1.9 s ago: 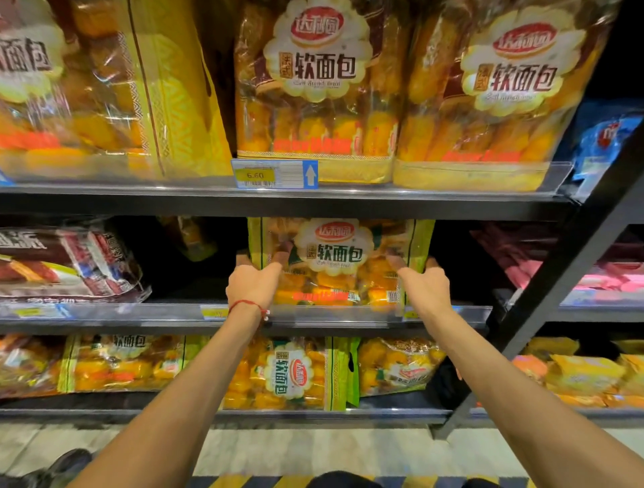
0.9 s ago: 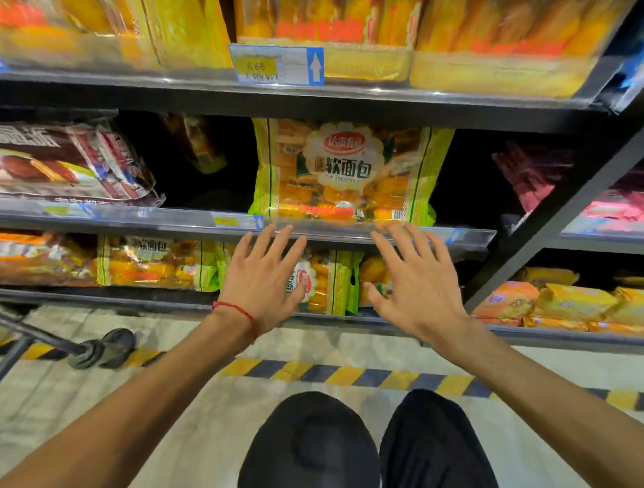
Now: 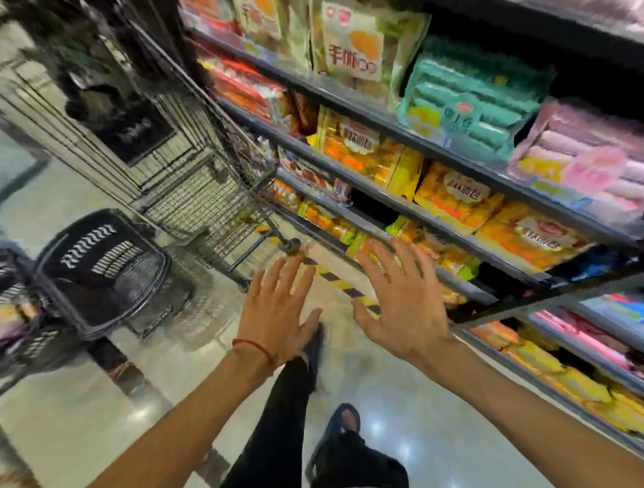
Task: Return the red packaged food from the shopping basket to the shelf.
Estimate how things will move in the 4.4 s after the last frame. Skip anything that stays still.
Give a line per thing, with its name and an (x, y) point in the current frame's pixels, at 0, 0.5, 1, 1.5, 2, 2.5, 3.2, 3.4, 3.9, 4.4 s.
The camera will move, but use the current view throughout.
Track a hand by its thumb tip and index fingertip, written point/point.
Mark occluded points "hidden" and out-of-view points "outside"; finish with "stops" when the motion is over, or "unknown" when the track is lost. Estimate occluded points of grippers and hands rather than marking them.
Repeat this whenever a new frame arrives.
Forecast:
red cracker packet: hidden (36, 296) (36, 296) (36, 296) (36, 296) (36, 296) (36, 296) (31, 297) (20, 290) (29, 290)
left hand: (317, 309)/(305, 270) (94, 386)/(77, 347) outside outside outside outside outside outside outside (20, 318)/outside
right hand: (354, 296)/(365, 252) (105, 363)/(100, 309) outside outside outside outside (28, 303)/(52, 284) (21, 303)/(40, 291) (15, 289)/(30, 282) (26, 292)/(35, 283)

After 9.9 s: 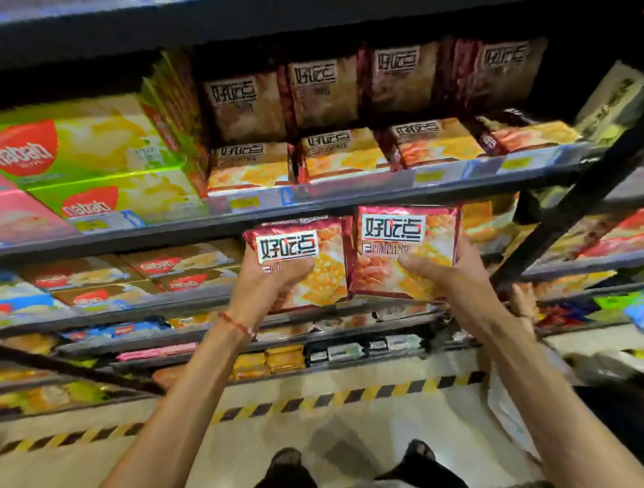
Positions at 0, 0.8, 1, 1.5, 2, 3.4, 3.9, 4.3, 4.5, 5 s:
red cracker packet: (406, 253) (433, 156) (453, 141) (550, 107) (551, 107) (531, 75) (506, 72) (498, 74) stops
red cracker packet: (300, 263) (312, 191) (330, 174) (406, 117) (413, 95) (407, 86) stops
left hand: (315, 265)/(291, 244) (325, 190)/(303, 176) (356, 181)/(330, 168) (419, 125)/(407, 119) (419, 121)/(385, 115) (502, 110)/(483, 96) (502, 115)/(472, 94) (476, 151)/(467, 124) (451, 188)/(437, 153) (365, 337)/(332, 298)
right hand: (398, 265)/(410, 233) (429, 160)/(438, 131) (451, 143)/(458, 117) (552, 105)/(561, 84) (548, 105)/(564, 84) (531, 103)/(553, 85) (531, 97)/(540, 82) (507, 145)/(518, 114) (485, 186)/(490, 144) (388, 319)/(369, 268)

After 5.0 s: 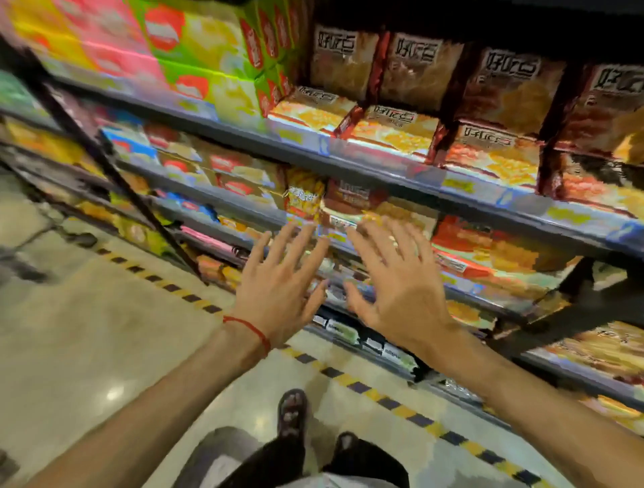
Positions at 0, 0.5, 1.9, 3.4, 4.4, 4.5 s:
left hand: (323, 280)/(318, 237) (126, 343)/(96, 314) outside outside outside outside
right hand: (347, 276)/(357, 228) (139, 320)/(137, 267) outside outside outside outside

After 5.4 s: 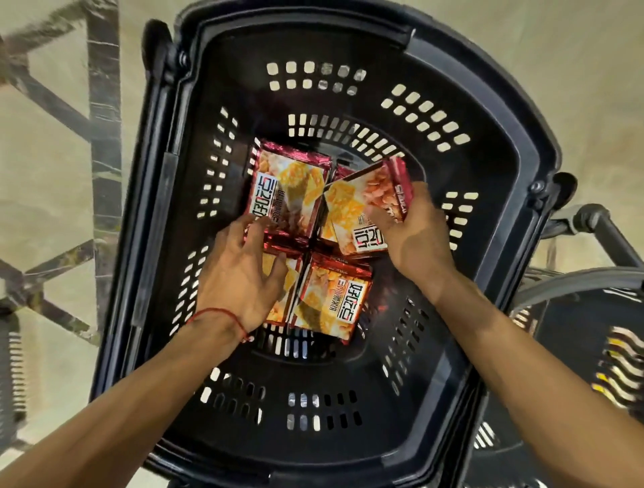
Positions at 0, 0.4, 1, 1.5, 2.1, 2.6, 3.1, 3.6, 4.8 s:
red cracker packet: (366, 208) (368, 211) (384, 232) hidden hidden hidden hidden hidden hidden
red cracker packet: (288, 191) (294, 192) (309, 206) outside hidden hidden hidden hidden outside
left hand: (283, 253)/(266, 218) (293, 220)/(250, 186) (309, 224)/(275, 204) outside unknown
right hand: (369, 207)/(394, 198) (370, 206)/(393, 196) (384, 233)/(403, 221) unknown

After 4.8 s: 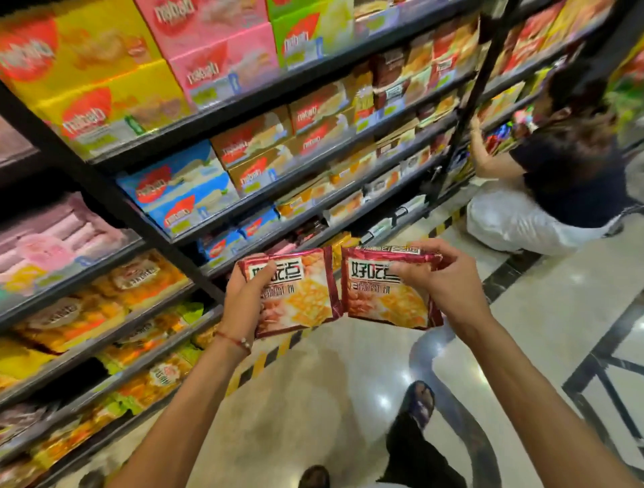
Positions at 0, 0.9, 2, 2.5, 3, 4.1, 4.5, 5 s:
red cracker packet: (390, 288) (493, 7) outside outside outside outside outside outside
red cracker packet: (290, 292) (413, 54) outside outside outside outside stops
left hand: (275, 261)/(270, 263) (414, 21)/(404, 33) outside outside outside outside outside (484, 4)/outside
right hand: (392, 269)/(407, 252) (487, 3)/outside outside outside outside outside outside outside

